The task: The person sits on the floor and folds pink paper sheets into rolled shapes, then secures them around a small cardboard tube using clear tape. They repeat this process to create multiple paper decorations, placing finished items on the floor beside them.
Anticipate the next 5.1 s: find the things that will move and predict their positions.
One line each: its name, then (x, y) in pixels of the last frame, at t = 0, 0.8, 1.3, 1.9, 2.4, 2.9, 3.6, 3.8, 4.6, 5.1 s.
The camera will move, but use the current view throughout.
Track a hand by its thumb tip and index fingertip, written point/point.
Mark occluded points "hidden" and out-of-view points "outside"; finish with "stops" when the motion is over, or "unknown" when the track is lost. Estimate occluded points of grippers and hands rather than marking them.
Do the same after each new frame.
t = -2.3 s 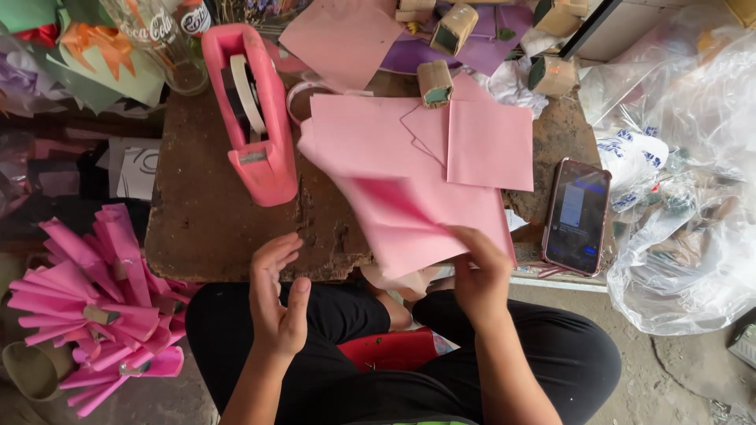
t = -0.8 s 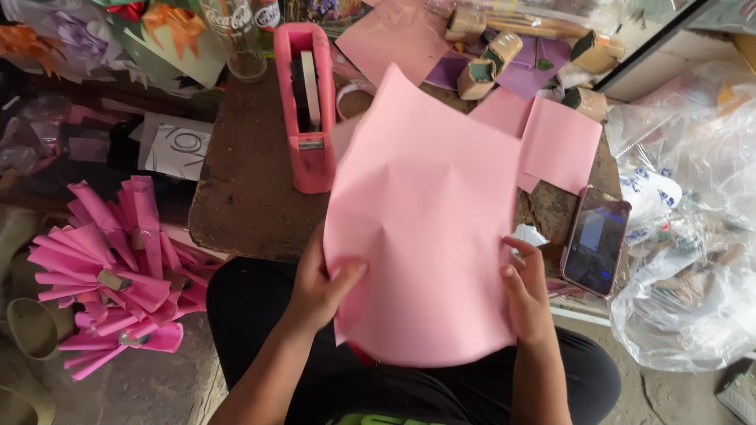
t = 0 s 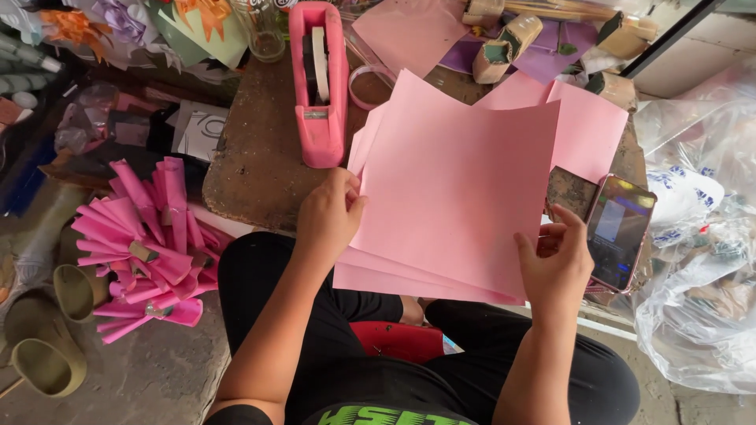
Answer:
large pink wrapping sheet: (455, 189) (450, 195) (457, 196) (439, 192) (435, 192) (434, 192) (437, 192) (438, 190) (432, 205) (452, 173)
stack of large pink sheets: (425, 274) (367, 237) stops
left hand: (365, 201)/(355, 187) (410, 214)/(406, 213) (424, 195)/(430, 178) (424, 202)/(429, 158) (424, 203)/(426, 159) (430, 210)/(431, 159) (433, 209)/(437, 152) (434, 208)/(438, 151) (434, 211)/(441, 146) (371, 150)/(374, 130)
right hand: (522, 236)/(557, 209) (515, 231)/(527, 216) (513, 228)/(514, 217) (447, 228)/(448, 185) (445, 238)/(444, 188) (444, 238)/(446, 189) (439, 216)/(444, 161) (444, 216)/(446, 161) (420, 154)/(424, 134) (333, 88)/(337, 93)

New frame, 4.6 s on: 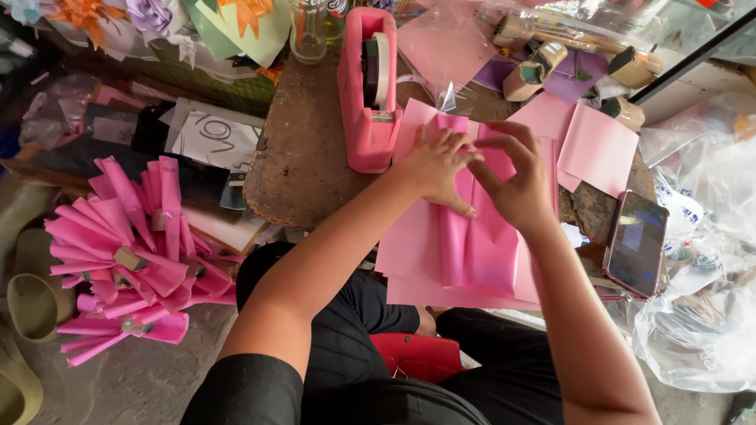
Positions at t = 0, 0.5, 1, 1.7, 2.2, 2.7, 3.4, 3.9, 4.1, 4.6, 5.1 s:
large pink wrapping sheet: (476, 213) (488, 183) (478, 206) (475, 204) (475, 206) (474, 199) (472, 195) (476, 198) (474, 199) (473, 198) (482, 187)
tan tape-wrapped block: (634, 68) (634, 68) (634, 68) (634, 68) (634, 68) (634, 68) (634, 68) (634, 68) (613, 67) (515, 208) (492, 222)
left hand: (477, 218)/(479, 156) (403, 157)/(409, 137) (480, 219)/(477, 159) (473, 212)/(477, 152) (473, 214)/(478, 151) (472, 212)/(475, 152) (467, 209)/(468, 148) (470, 211)/(474, 147) (468, 213)/(471, 150) (472, 218)/(473, 151) (473, 208)/(440, 168)
right hand: (470, 161)/(476, 142) (391, 91)/(392, 97) (444, 116)/(440, 107) (490, 155)/(497, 141) (476, 159)/(493, 149) (475, 201)/(490, 193) (554, 115)/(560, 113) (618, 92)/(638, 31) (619, 87)/(633, 50) (522, 203)/(522, 181) (499, 224)/(506, 203)

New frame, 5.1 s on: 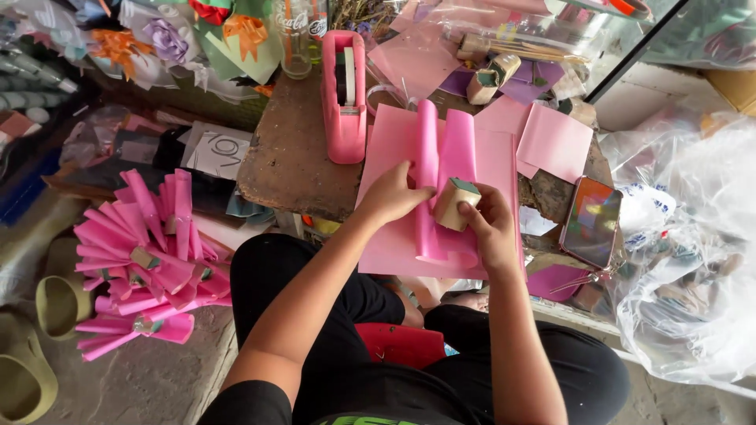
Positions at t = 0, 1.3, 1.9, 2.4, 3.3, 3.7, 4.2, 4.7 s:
large pink wrapping sheet: (445, 175) (424, 207) (431, 211) (426, 208) (456, 197) (446, 200) (449, 208) (403, 214)
tan tape-wrapped block: (456, 204) (415, 263) (417, 260) (413, 255) (421, 250) (418, 249) (417, 259) (415, 258)
left hand: (436, 191)/(411, 162) (413, 272)/(403, 245) (407, 254)/(412, 256) (402, 254)/(406, 229) (415, 259)/(406, 232) (412, 251)/(401, 241) (403, 255)/(403, 252) (407, 272)/(393, 239)
right hand: (462, 206)/(471, 190) (431, 277)/(476, 229) (414, 276)/(435, 244) (414, 271)/(436, 242) (429, 256)/(434, 243) (433, 256)/(441, 253) (435, 255)/(442, 251) (395, 284)/(433, 252)

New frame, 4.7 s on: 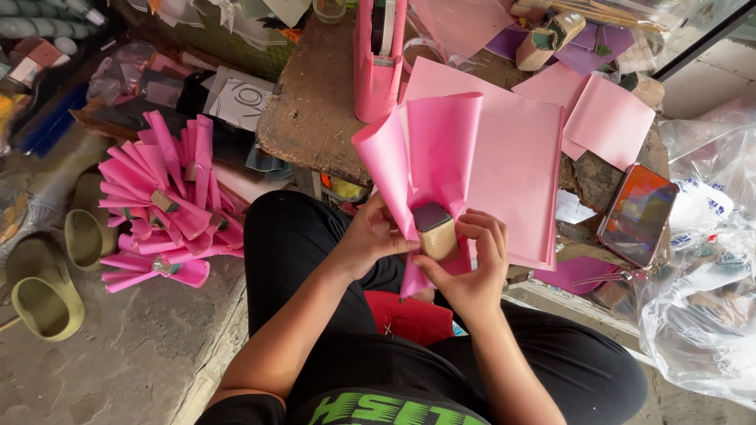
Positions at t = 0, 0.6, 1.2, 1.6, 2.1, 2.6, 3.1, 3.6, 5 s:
large pink wrapping sheet: (428, 183) (368, 183) (290, 94) (321, 101) (316, 123) (325, 132) (341, 107) (325, 142) (520, 159)
tan tape-wrapped block: (436, 231) (422, 214) (369, 133) (366, 140) (363, 150) (370, 153) (382, 133) (378, 177) (516, 214)
left hand: (424, 246)/(413, 209) (278, 200)/(282, 183) (392, 49)/(369, 50) (402, 123)/(394, 148) (329, 203)/(331, 216) (338, 181)/(341, 187) (365, 147)/(372, 127) (395, 130)/(396, 120) (488, 235)/(483, 238)
right hand: (411, 257)/(456, 228) (411, 225)/(433, 198) (368, 157)/(373, 112) (377, 142)/(388, 119) (357, 172)/(370, 140) (365, 176)/(378, 144) (377, 166)/(395, 124) (367, 209)/(389, 168) (483, 222)/(539, 217)

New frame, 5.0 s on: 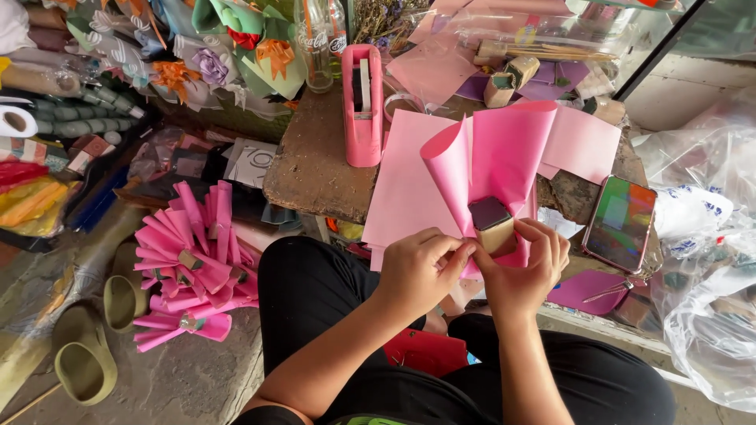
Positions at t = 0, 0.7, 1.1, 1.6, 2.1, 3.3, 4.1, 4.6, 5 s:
large pink wrapping sheet: (487, 177) (456, 193) (470, 188) (361, 177) (350, 185) (375, 166) (413, 160) (405, 145) (411, 142)
tan tape-wrapped block: (493, 226) (478, 234) (472, 236) (385, 219) (360, 223) (394, 214) (417, 176) (407, 164) (410, 161)
small pink paper square: (584, 143) (584, 143) (584, 143) (584, 143) (584, 143) (584, 143) (584, 143) (570, 138) (538, 128)
left hand: (467, 246)/(463, 249) (474, 245)/(458, 253) (470, 256)/(465, 250) (391, 210)/(390, 204) (362, 195)/(372, 203) (405, 212)/(383, 182) (424, 157)/(392, 150) (404, 153)/(397, 156) (408, 152)/(405, 149)
right hand: (469, 238)/(515, 226) (481, 240)/(502, 242) (493, 247)/(497, 243) (419, 262)/(432, 251) (410, 282)/(424, 285) (409, 275)/(418, 267) (518, 231)/(528, 231) (581, 138)/(619, 132) (550, 112)/(581, 111)

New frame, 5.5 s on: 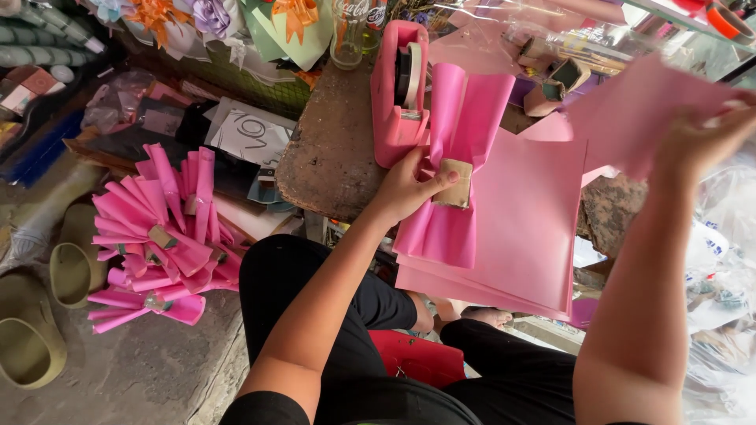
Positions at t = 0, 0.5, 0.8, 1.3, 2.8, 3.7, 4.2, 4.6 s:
large pink wrapping sheet: (455, 159) (454, 161) (456, 165) (456, 167) hidden (466, 169) (470, 163) (473, 157)
tan tape-wrapped block: (452, 183) (450, 186) (453, 190) (454, 191) hidden (461, 189) (464, 187) (469, 183)
small pink paper square: (644, 116) (538, 187) (527, 196) stops
small pink paper square: (552, 130) (552, 130) (558, 143) (561, 138) hidden (536, 177) (543, 183) (543, 183)
right hand: (700, 120)/(715, 100) (564, 163)/(588, 151) (588, 160)/(605, 168) (646, 156)/(639, 144) unknown

